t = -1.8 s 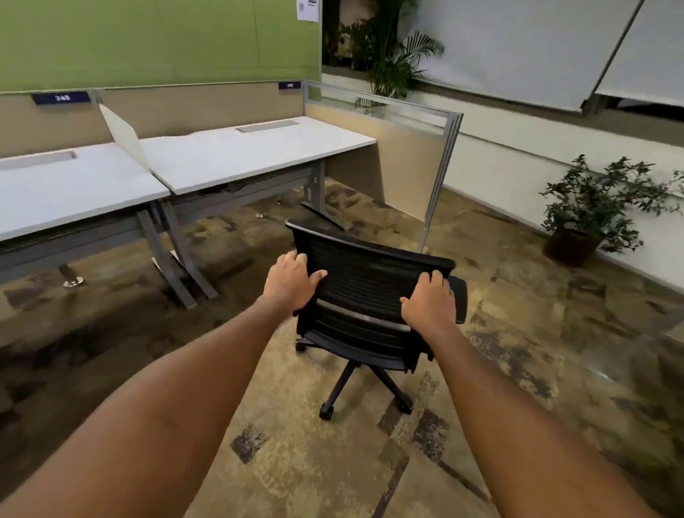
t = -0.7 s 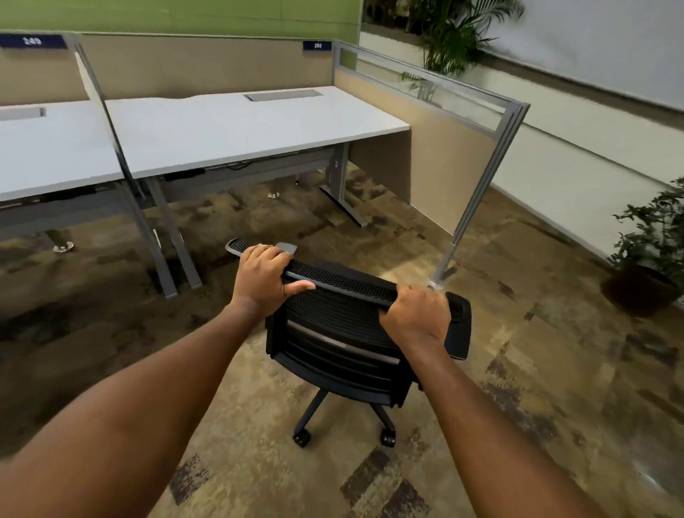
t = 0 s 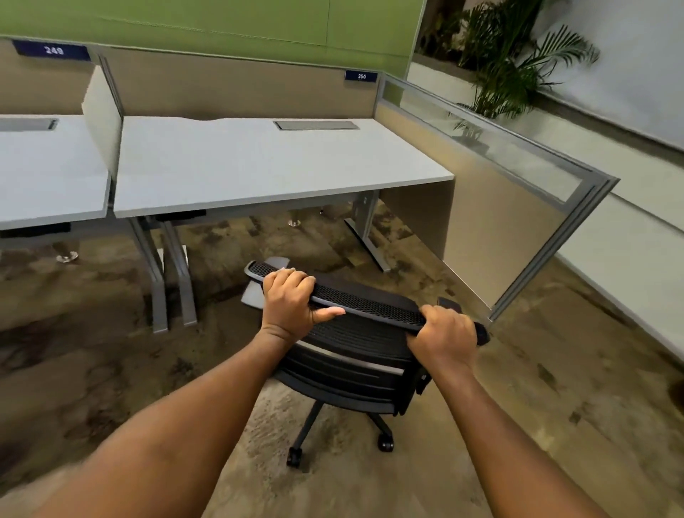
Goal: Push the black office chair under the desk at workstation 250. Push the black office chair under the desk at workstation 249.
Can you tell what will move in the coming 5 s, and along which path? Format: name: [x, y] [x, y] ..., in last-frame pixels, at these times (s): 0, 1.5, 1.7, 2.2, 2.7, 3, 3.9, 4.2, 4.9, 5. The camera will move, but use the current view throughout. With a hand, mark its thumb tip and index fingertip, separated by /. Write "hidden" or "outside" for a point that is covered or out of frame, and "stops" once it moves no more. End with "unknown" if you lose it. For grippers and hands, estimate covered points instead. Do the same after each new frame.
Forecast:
black mesh office chair: [347, 358] [360, 226] [357, 222] [317, 250] stops
left hand: [342, 303]/[307, 289] [341, 187]/[312, 172] [335, 183]/[314, 167] [335, 205]/[311, 189] [312, 295]/[292, 304] [278, 399]/[256, 414] unknown
right hand: [413, 331]/[423, 328] [393, 189]/[388, 185] [392, 185]/[388, 177] [375, 202]/[383, 180] [339, 267]/[343, 261] [301, 349]/[306, 342] unknown

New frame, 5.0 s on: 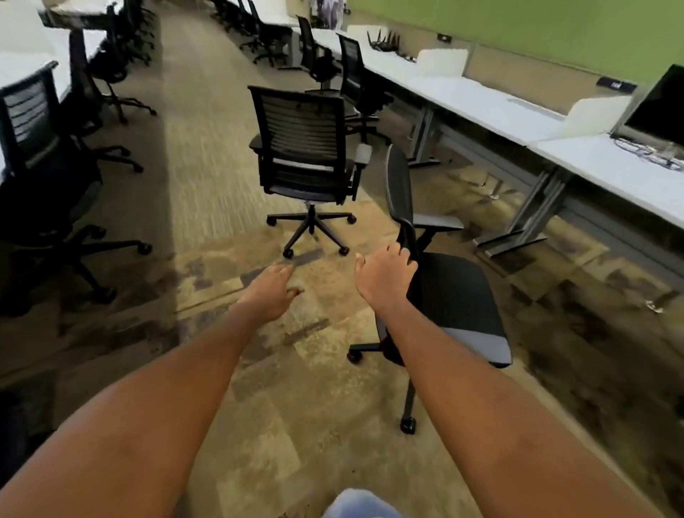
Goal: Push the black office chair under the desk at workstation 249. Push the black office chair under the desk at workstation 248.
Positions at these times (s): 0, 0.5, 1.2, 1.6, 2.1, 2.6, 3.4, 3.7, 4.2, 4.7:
black mesh office chair: [433, 299] [422, 280] [432, 294] [440, 288] [487, 280] [542, 284] [606, 279] [613, 276] stops
left hand: [299, 286]/[290, 265] [344, 191]/[352, 168] [409, 177]/[425, 175] [441, 175]/[453, 174] [500, 180]/[508, 178] [567, 184]/[574, 184] [625, 194]/[646, 185] [615, 199]/[635, 178] [521, 225]/[517, 214] [417, 226]/[410, 216]
right hand: [363, 254]/[385, 251] [367, 199]/[395, 187] [412, 188]/[427, 183] [444, 186]/[457, 179] [519, 199]/[527, 194] [596, 206]/[603, 203] [662, 215]/[677, 211] [651, 215]/outside [558, 227]/[573, 233] [452, 221]/[461, 224]

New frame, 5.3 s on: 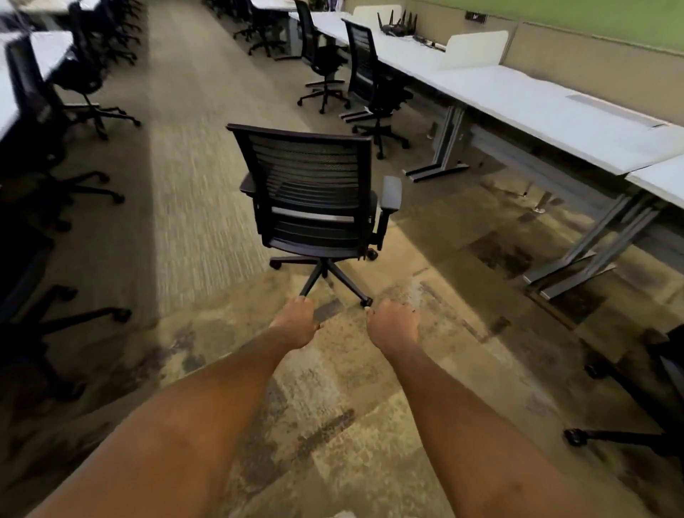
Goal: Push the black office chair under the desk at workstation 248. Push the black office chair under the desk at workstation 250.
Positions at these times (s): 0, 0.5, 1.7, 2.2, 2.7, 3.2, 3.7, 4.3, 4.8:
black mesh office chair: [315, 216] [315, 216] [339, 206] [358, 193] [391, 178] [426, 172] [445, 167] stops
left hand: [320, 315]/[309, 301] [294, 203]/[283, 188] [331, 128]/[317, 124] [364, 110]/[351, 107] [398, 102]/[389, 98] [435, 97]/[426, 93] [455, 93]/[448, 85] [458, 129]/[458, 128] [481, 171]/[479, 174]
right hand: [369, 305]/[383, 309] [330, 188]/[347, 185] [356, 133]/[363, 129] [386, 117]/[392, 115] [423, 109]/[429, 108] [465, 95]/[466, 95] [481, 98]/[490, 88] [469, 135]/[489, 129] [489, 182]/[513, 185]

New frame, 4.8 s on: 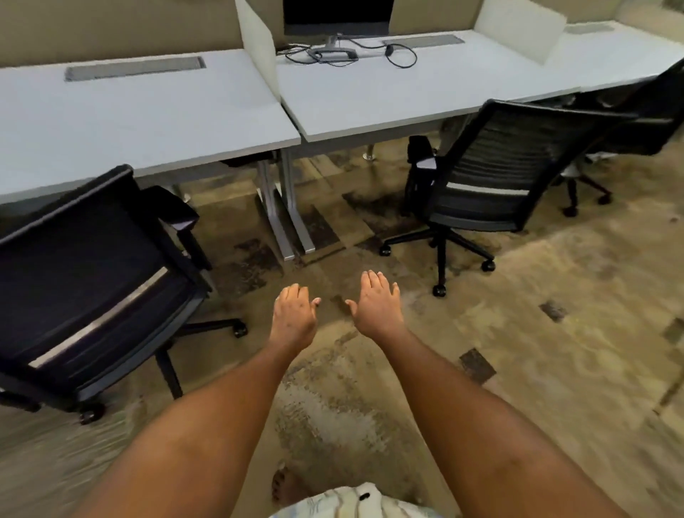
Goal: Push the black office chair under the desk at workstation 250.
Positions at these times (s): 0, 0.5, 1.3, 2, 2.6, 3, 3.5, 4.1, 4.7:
black mesh office chair: [636, 123] [636, 123] [636, 123] [636, 123] [636, 123] [636, 123] [636, 123] [643, 126] [626, 134]
left hand: [320, 299]/[312, 300] [494, 329]/[473, 328] outside/[673, 310] outside outside outside outside outside outside
right hand: [354, 298]/[373, 270] [529, 341]/[549, 316] outside outside outside outside outside outside outside

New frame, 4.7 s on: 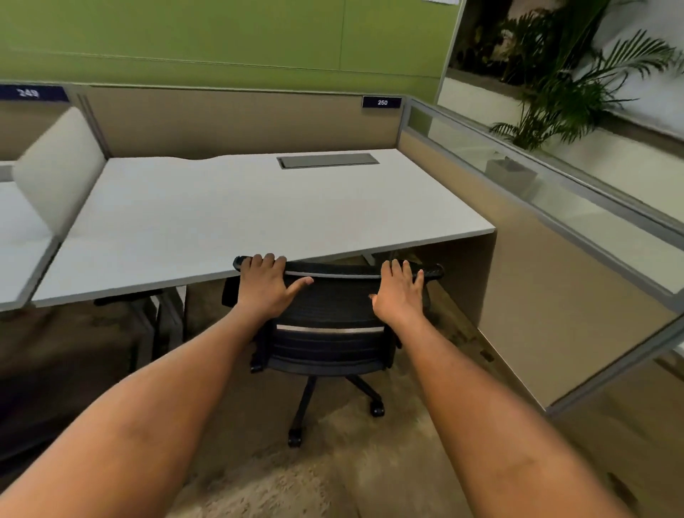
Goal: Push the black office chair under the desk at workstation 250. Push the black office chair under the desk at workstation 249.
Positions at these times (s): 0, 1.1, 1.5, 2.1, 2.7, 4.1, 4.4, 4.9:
black mesh office chair: [329, 329] [340, 334] [334, 319] [321, 301] [324, 296] [5, 453] stops
left hand: [308, 275]/[281, 269] [355, 277]/[321, 286] [342, 261]/[307, 269] [314, 238]/[283, 245] [312, 238]/[285, 241] outside unknown
right hand: [374, 292]/[389, 258] [416, 267]/[403, 257] [404, 257]/[389, 243] [377, 237]/[363, 229] [371, 245]/[372, 215] outside outside unknown

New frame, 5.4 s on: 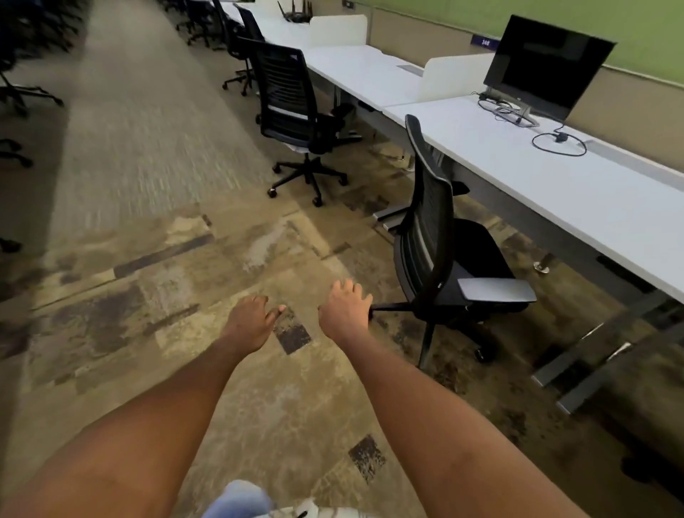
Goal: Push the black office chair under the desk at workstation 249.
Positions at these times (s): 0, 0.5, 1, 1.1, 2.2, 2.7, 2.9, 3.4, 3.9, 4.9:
black mesh office chair: [433, 251] [433, 251] [430, 257] [431, 256] [434, 268] [433, 274] [433, 275] [435, 267] [441, 251] [470, 253]
left hand: [281, 304]/[264, 303] [288, 213]/[279, 216] [341, 152]/[336, 151] [353, 144]/[350, 138] [407, 148]/[416, 137] [398, 146]/[406, 137] [399, 149]/[405, 138] [415, 140]/[417, 135] [431, 143]/[441, 131] [476, 142]/[471, 133]
right hand: [326, 304]/[337, 285] [322, 211]/[339, 198] [377, 143]/[404, 129] [391, 143]/[419, 129] [416, 169]/[431, 168] [410, 168]/[424, 168] [414, 168]/[427, 168] [439, 167]/[452, 165] [464, 164]/[473, 162] [509, 163]/[509, 163]

